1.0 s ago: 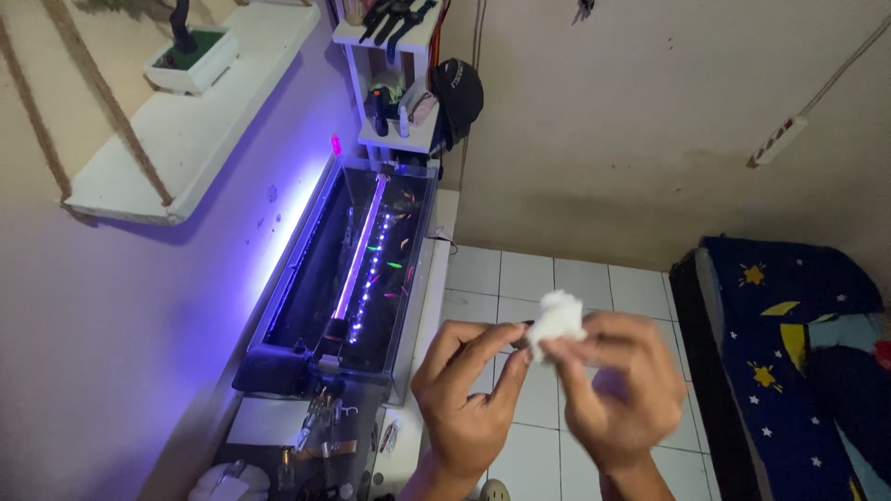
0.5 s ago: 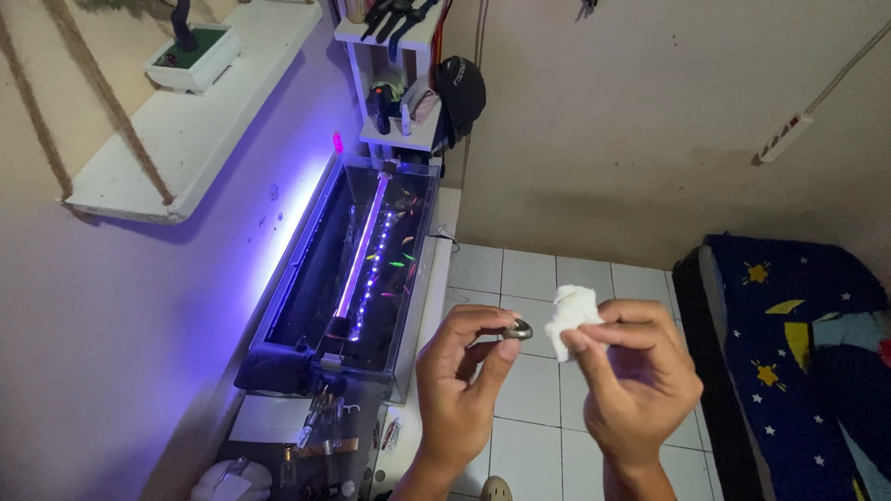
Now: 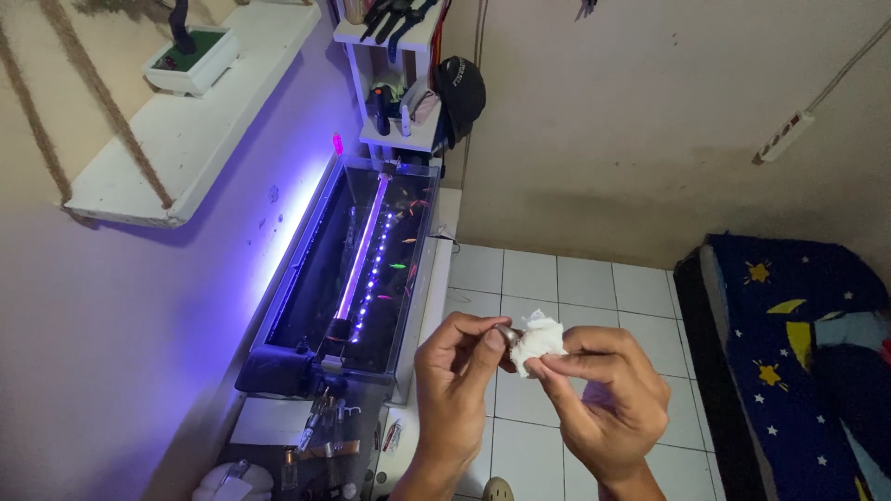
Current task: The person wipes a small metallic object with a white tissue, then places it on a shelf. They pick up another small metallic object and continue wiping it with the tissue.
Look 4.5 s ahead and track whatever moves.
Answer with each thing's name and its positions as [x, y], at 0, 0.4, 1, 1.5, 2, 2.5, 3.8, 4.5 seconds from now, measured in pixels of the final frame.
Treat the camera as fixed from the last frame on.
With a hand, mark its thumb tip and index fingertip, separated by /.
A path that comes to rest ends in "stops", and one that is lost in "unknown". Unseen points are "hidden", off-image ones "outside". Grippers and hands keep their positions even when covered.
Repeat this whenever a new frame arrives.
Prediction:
small silver metal ring: [508, 335] [504, 336] [492, 336] [503, 340] [497, 340] [496, 330] [505, 301] [488, 258]
crumpled white tissue: [537, 342] [532, 345] [555, 337] [533, 345] [534, 337] [537, 345] [587, 305] hidden
left hand: [497, 333]/[504, 335] [488, 329]/[497, 334] [492, 329]/[487, 298] [508, 333]/[518, 327] [501, 338]/[510, 329] [500, 329]/[507, 315] [506, 296]/[502, 291] [471, 272]/[473, 253]
right hand: [529, 362]/[552, 361] [525, 366]/[545, 365] [550, 354]/[569, 356] [528, 356]/[547, 317] [535, 346]/[546, 313] [533, 363]/[556, 328] [551, 297]/[555, 299] [510, 255]/[490, 252]

